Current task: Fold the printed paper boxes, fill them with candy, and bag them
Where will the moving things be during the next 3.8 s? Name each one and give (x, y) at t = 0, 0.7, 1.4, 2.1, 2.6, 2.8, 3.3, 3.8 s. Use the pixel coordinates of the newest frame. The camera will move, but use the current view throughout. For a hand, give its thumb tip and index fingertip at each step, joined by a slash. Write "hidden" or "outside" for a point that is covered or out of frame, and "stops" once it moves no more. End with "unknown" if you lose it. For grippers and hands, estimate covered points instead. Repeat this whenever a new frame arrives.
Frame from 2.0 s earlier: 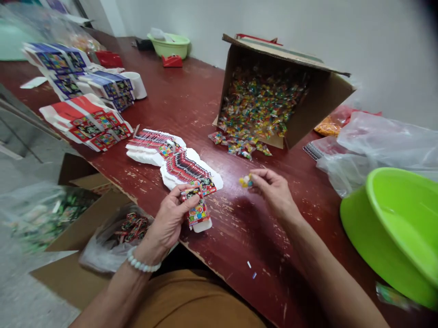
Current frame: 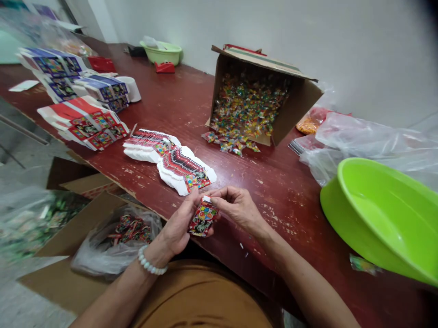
red printed paper box: (203, 218) (143, 209) hidden hidden hidden hidden hidden hidden
red printed paper box: (198, 180) (198, 180) (200, 182) (201, 205) (194, 211) (194, 219) stops
red printed paper box: hidden hidden hidden hidden (210, 204) (216, 192) stops
left hand: (200, 188)/(220, 193) (140, 201)/(145, 199) (180, 180)/(181, 170) (199, 193)/(211, 206) (195, 212)/(206, 216) (203, 225)/(217, 227) (205, 234)/(218, 227) (211, 224)/(211, 219)
right hand: (209, 201)/(210, 205) (217, 176)/(218, 171) (216, 174)/(219, 177) (217, 183)/(217, 182) (207, 188)/(204, 183) (201, 195)/(198, 196) (208, 194)/(201, 193) (210, 207)/(201, 196)

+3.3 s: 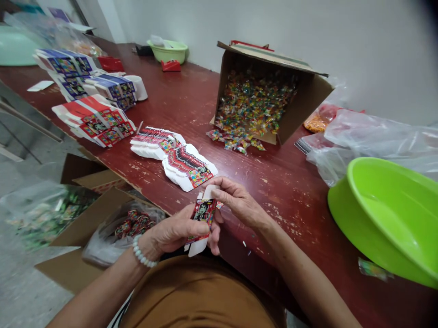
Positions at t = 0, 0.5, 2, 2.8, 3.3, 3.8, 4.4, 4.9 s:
red printed paper box: (203, 218) (200, 216) (211, 224) (206, 216) (200, 220) (195, 222) (188, 223) (190, 226)
left hand: (208, 229)/(221, 223) (214, 220)/(214, 215) (213, 208)/(212, 207) (206, 193)/(215, 216) (205, 204)/(206, 198) unknown
right hand: (212, 191)/(205, 189) (214, 203)/(204, 193) (216, 206)/(218, 195) (213, 194)/(213, 198) (222, 173)/(220, 173) (247, 156)/(246, 145) (198, 197)/(198, 195) (202, 205)/(200, 204)

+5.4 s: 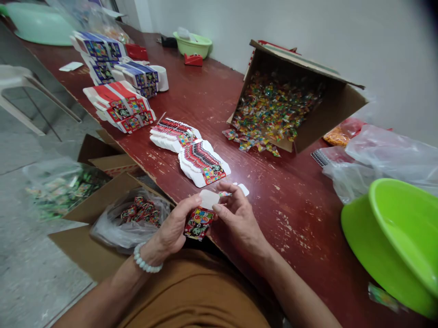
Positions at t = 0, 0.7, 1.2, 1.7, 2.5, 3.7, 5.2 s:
red printed paper box: (198, 222) (199, 223) (195, 223) (126, 197) hidden hidden hidden
red printed paper box: (234, 193) (234, 193) (234, 193) (232, 199) (218, 216) (213, 243) (214, 211)
left hand: (208, 200)/(210, 198) (200, 188)/(219, 192) (206, 201)/(215, 195) (127, 185)/(128, 180) (219, 225)/(205, 213) (219, 257)/(226, 249) (214, 189)/(223, 200)
right hand: (215, 207)/(217, 189) (212, 206)/(207, 208) (207, 218)/(204, 212) (232, 200)/(243, 185) (217, 214)/(228, 196) (225, 229)/(224, 194) (225, 199)/(224, 200)

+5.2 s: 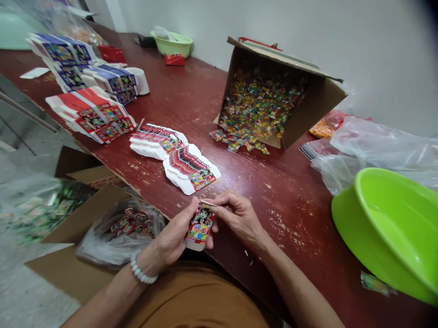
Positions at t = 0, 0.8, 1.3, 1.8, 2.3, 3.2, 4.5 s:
red printed paper box: (201, 225) (200, 223) (180, 230) (160, 237) (197, 209) (195, 229) (98, 223)
small clear candy packet: hidden hidden (229, 146) (246, 159) (209, 196) hidden hidden
left hand: (200, 199)/(213, 208) (202, 196)/(211, 198) unknown
right hand: (213, 209)/(213, 209) (210, 211)/(208, 211) (229, 151)/(229, 146) (241, 163)/(245, 154) (211, 196)/(218, 186) (204, 212)/(204, 209) (212, 188)/(217, 177)

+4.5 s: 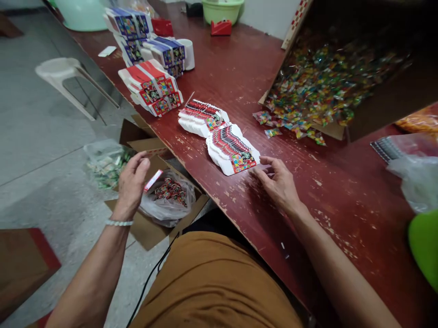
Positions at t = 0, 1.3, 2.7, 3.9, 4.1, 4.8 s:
red printed paper box: (243, 161) (248, 191) (246, 211) (242, 201) (238, 189) (226, 190)
left hand: (149, 159)/(147, 152) (248, 211)/(264, 207) (253, 197)/(243, 186) (250, 179)/(254, 178) (244, 172)/(247, 171) (227, 181)/(212, 179)
right hand: (255, 169)/(259, 159) (264, 170)/(261, 164) (256, 190)/(252, 190) (257, 191)/(254, 189) (268, 150)/(263, 149) (281, 145)/(276, 147)

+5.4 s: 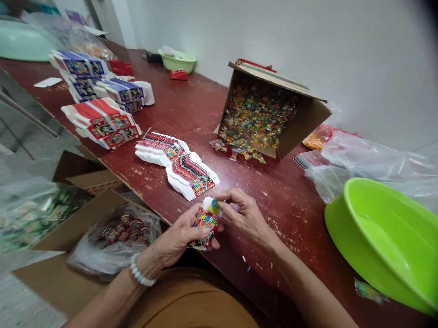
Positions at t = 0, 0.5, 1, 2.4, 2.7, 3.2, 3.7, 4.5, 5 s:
red printed paper box: (202, 185) (202, 185) (202, 185) (202, 185) (202, 184) (196, 216) (199, 214) (205, 229) (198, 229)
left hand: (213, 231)/(217, 210) (212, 207)/(212, 208) (196, 195)/(217, 200) (145, 198)/(143, 185) (193, 190)/(190, 174) (201, 219)/(212, 222) (216, 214)/(212, 214) (205, 210)/(205, 209) (200, 202)/(211, 213)
right hand: (219, 204)/(215, 203) (211, 213)/(210, 207) (203, 213)/(207, 214) (203, 189)/(218, 177) (212, 182)/(219, 178) (210, 191)/(207, 191) (210, 210)/(205, 192) (213, 207)/(217, 209) (209, 213)/(206, 213)

